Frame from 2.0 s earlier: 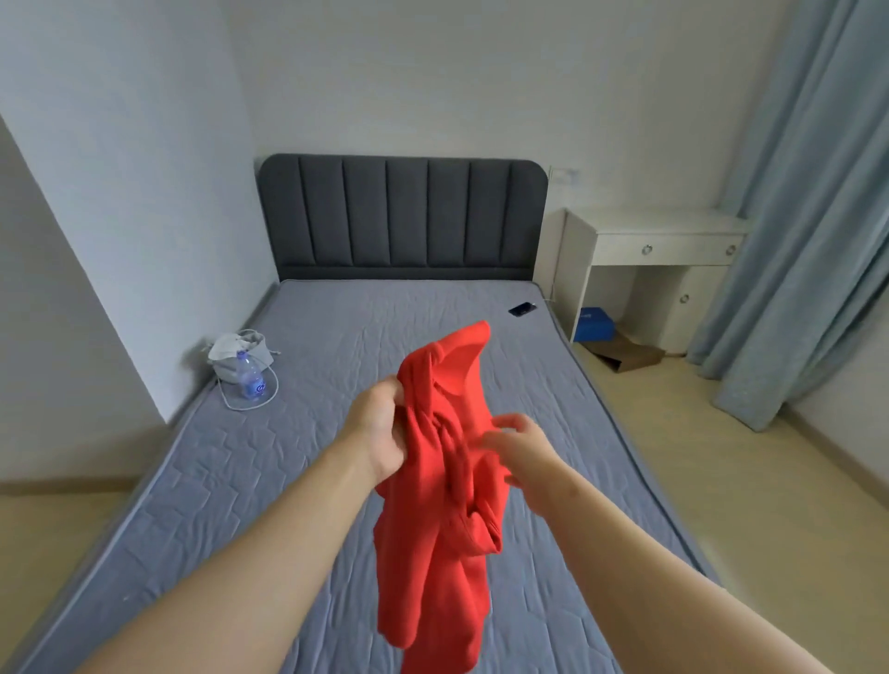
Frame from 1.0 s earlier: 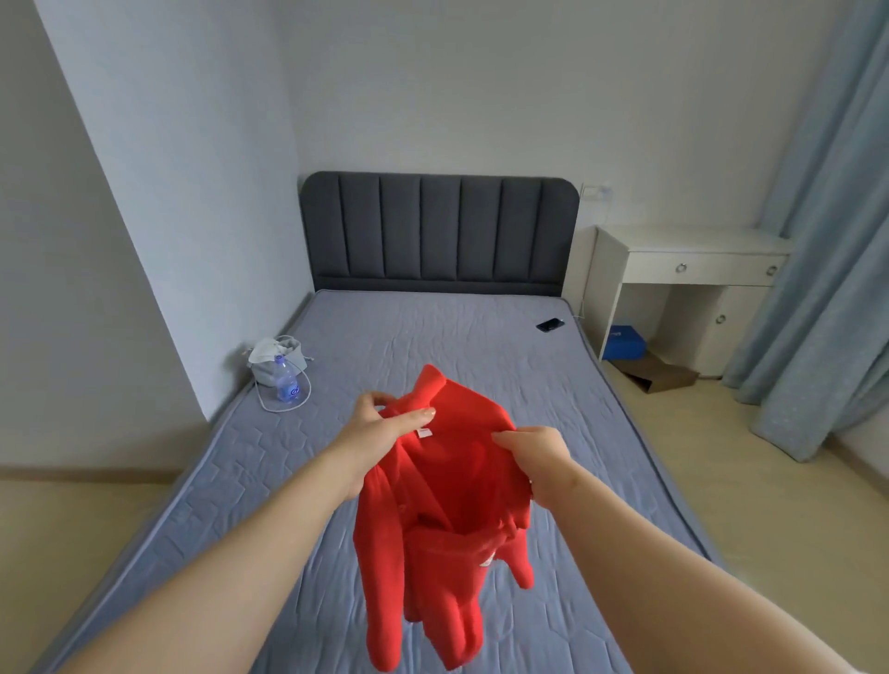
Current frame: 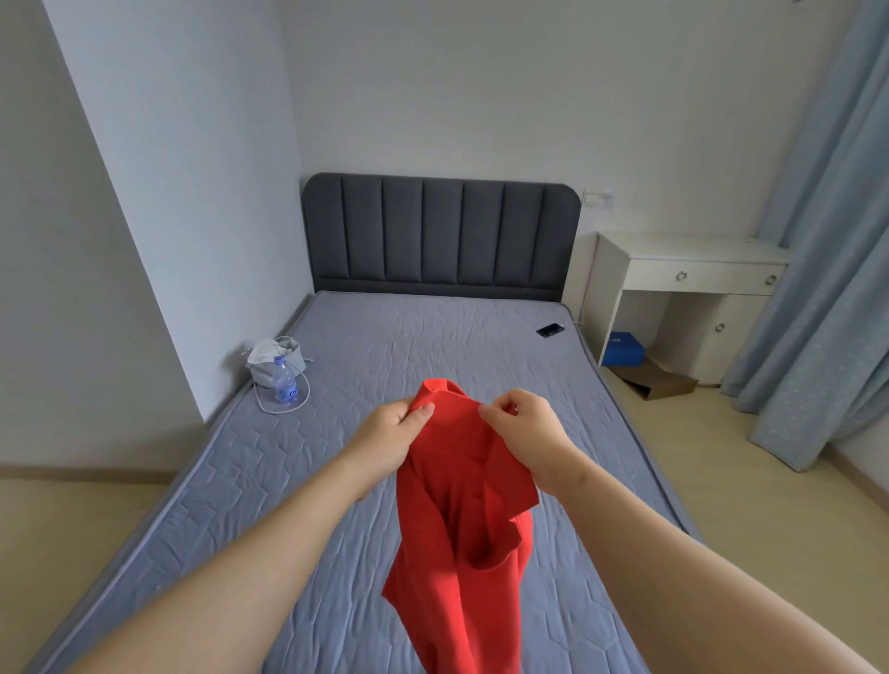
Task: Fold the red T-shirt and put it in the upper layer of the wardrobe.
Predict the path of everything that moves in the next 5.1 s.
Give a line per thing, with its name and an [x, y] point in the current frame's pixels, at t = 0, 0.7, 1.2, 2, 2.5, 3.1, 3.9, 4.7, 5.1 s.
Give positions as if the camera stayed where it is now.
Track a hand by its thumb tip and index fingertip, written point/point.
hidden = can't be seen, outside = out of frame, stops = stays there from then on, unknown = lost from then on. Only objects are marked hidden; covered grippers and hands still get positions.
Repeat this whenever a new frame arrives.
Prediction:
red polo T-shirt: [463, 528] [462, 545] [456, 506] [432, 564] [475, 620] [480, 595] [478, 629] [483, 660] [489, 661]
left hand: [430, 399]/[446, 406] [514, 480]/[486, 418] [461, 415]/[455, 400] [408, 468]/[416, 450] [455, 520]/[459, 505] [470, 503]/[457, 464] outside outside outside
right hand: [479, 405]/[487, 416] [515, 415]/[515, 401] [482, 419]/[499, 383] [468, 504]/[434, 505] [508, 556]/[508, 556] [493, 511]/[512, 483] outside outside outside

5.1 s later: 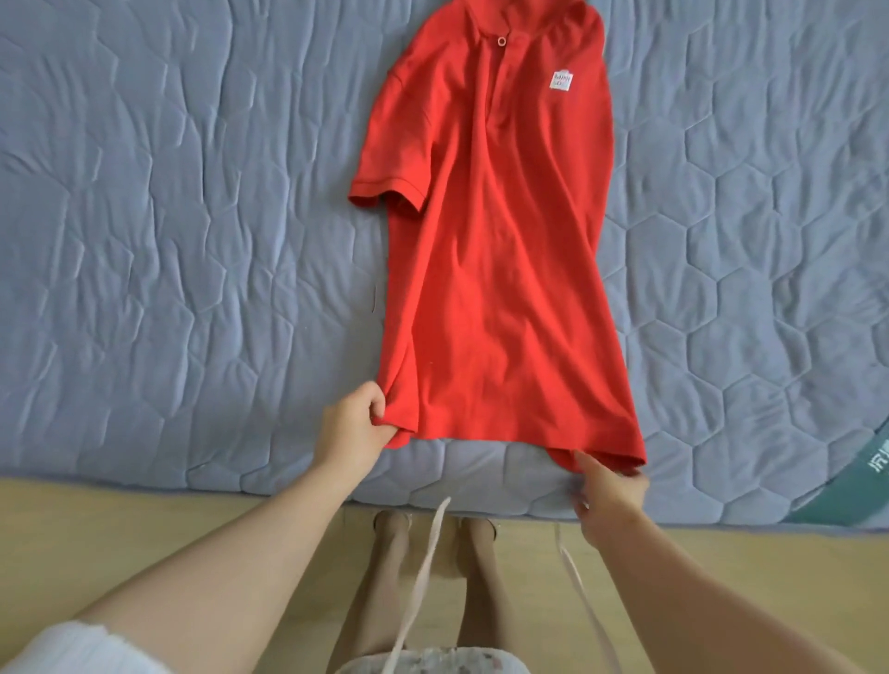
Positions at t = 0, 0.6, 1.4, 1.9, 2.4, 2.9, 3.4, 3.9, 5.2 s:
red polo T-shirt: [500, 243] [510, 244] [499, 274] [479, 270] [492, 268] [468, 231] [480, 241] [474, 234] [504, 260]
left hand: [389, 427]/[378, 419] [277, 418]/[308, 387] [314, 510]/[303, 494] [344, 285]/[355, 288] [368, 170]/[356, 184] [276, 120]/[247, 87] [306, 134]/[305, 146] [313, 142]/[288, 93] [526, 149]/[503, 140]
right hand: [571, 451]/[596, 454] [714, 518]/[727, 461] [681, 525]/[694, 525] [519, 322]/[544, 317] [424, 243]/[433, 233] [394, 230]/[393, 224] [420, 265]/[415, 254] [509, 228]/[518, 229] [716, 130]/[737, 123]

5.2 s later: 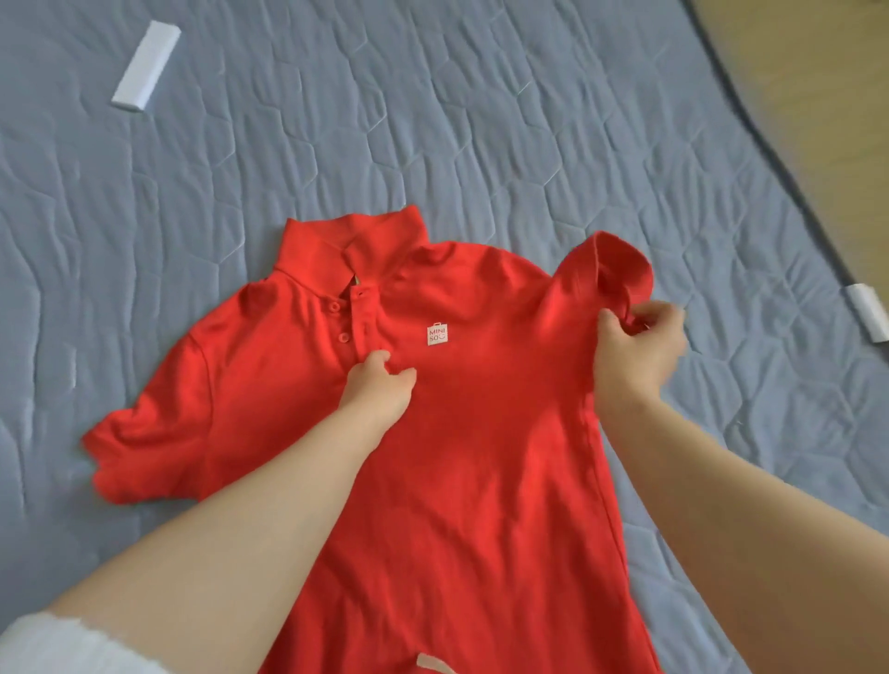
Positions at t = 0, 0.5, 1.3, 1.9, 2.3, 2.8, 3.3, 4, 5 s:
red polo T-shirt: [424, 472] [437, 482] [411, 503] [387, 489] [379, 495] [402, 495] [425, 495] [402, 537] [306, 523]
left hand: [407, 361]/[382, 345] [499, 403]/[506, 349] [378, 405]/[378, 387] [170, 440]/[183, 464] [156, 437]/[138, 453] [293, 431]/[277, 411] [498, 378]/[523, 353] [457, 396]/[445, 400] [262, 661]/[254, 630]
right hand: [604, 312]/[622, 305] [581, 359]/[591, 358] [485, 430]/[478, 393] [344, 489]/[346, 461] [352, 477]/[350, 438] [394, 459]/[393, 429] [602, 497]/[620, 476] [508, 569]/[498, 557] outside

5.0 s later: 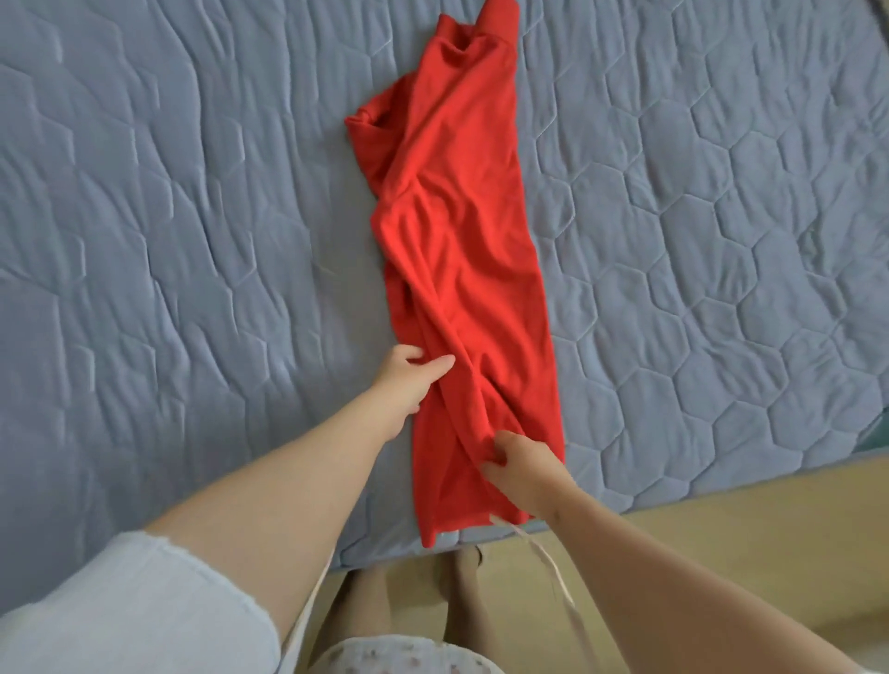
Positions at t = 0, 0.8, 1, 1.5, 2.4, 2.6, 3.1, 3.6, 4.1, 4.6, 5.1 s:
red polo T-shirt: [465, 278] [463, 292] [466, 292] [469, 297] [472, 303] [467, 317] [458, 439] [456, 434] [466, 250] [454, 255] [450, 233]
left hand: [453, 354]/[429, 349] [430, 469]/[422, 481] [452, 474]/[443, 479] [450, 472]/[434, 476] [458, 460]/[438, 464] [437, 482]/[423, 485] [411, 613]/[378, 584] [392, 523]/[350, 468] [371, 87]/[342, 98] [398, 275]/[349, 273] [400, 219]/[396, 224]
right hand: [484, 460]/[493, 460] [524, 477]/[528, 456] [470, 517]/[495, 442] [555, 490]/[548, 466] [542, 452]/[547, 440] [544, 480]/[543, 467] [537, 622]/[535, 592] [563, 550]/[588, 482] [576, 130]/[610, 112] [511, 269]/[534, 264] [496, 222]/[498, 229]

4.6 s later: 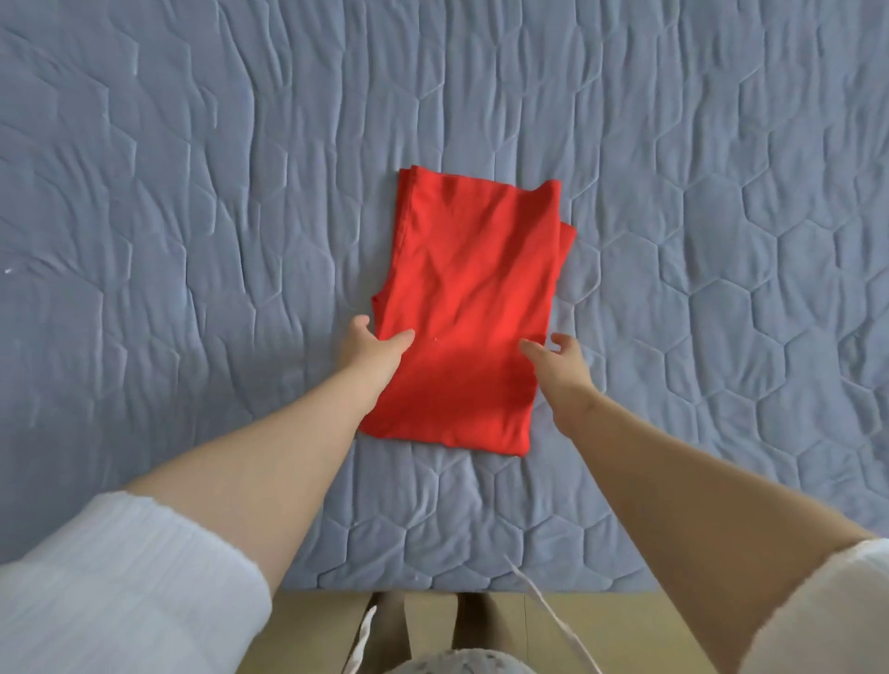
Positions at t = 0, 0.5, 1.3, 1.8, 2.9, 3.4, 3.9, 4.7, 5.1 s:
red polo T-shirt: [467, 313] [465, 293] [434, 389] [447, 389] [438, 388] [442, 391] [433, 400] outside hidden
left hand: [409, 326]/[365, 313] [419, 273]/[415, 275] [377, 421]/[372, 416] [384, 380]/[367, 359] [432, 394]/[431, 335] [420, 415]/[401, 360] [400, 411]/[365, 351] unknown
right hand: [521, 336]/[547, 329] [512, 289]/[515, 294] [502, 430]/[504, 429] [517, 406]/[527, 412] [443, 378]/[456, 329] [455, 411]/[486, 360] [472, 396]/[545, 349] unknown

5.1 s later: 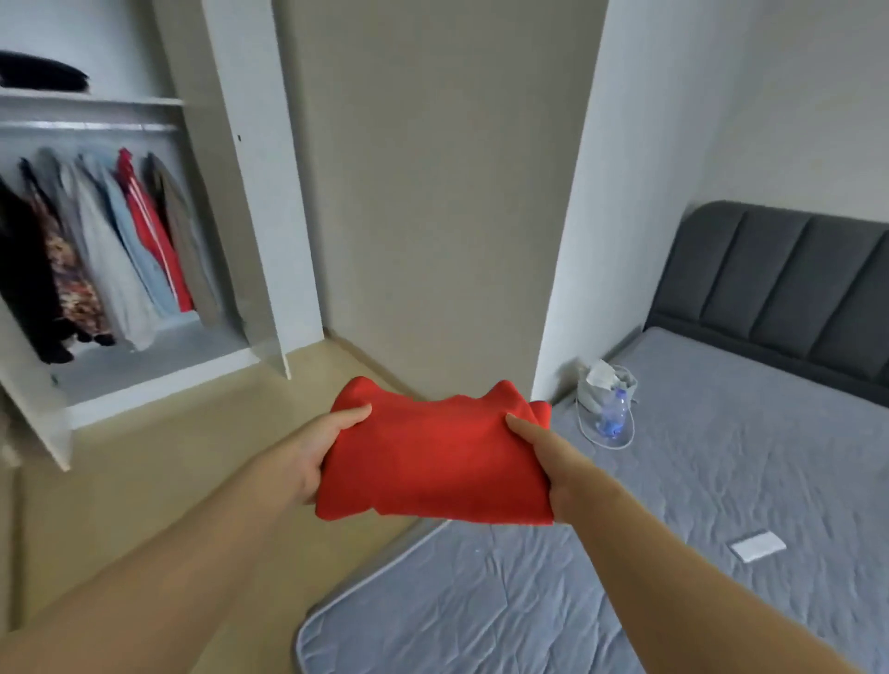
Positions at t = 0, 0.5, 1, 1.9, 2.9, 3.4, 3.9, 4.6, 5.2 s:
red polo T-shirt: [436, 456] [132, 305] [95, 239] [57, 133] [106, 85] [121, 84] [129, 89] [107, 87] [102, 85]
left hand: [380, 408]/[381, 433] [44, 269]/[59, 290] [30, 214]/[40, 231] [4, 116]/[16, 122] [68, 66]/[74, 70] [92, 74]/[91, 66] [104, 81]/[109, 82] [73, 65]/[68, 72] [69, 79]/[65, 66]
right hand: [497, 416]/[497, 436] [180, 271]/[194, 285] [129, 209]/[140, 218] [95, 118]/[82, 119] [134, 74]/[131, 78] [132, 69]/[131, 77] [131, 88]/[127, 82] [94, 79]/[89, 77] [94, 80]/[85, 76]

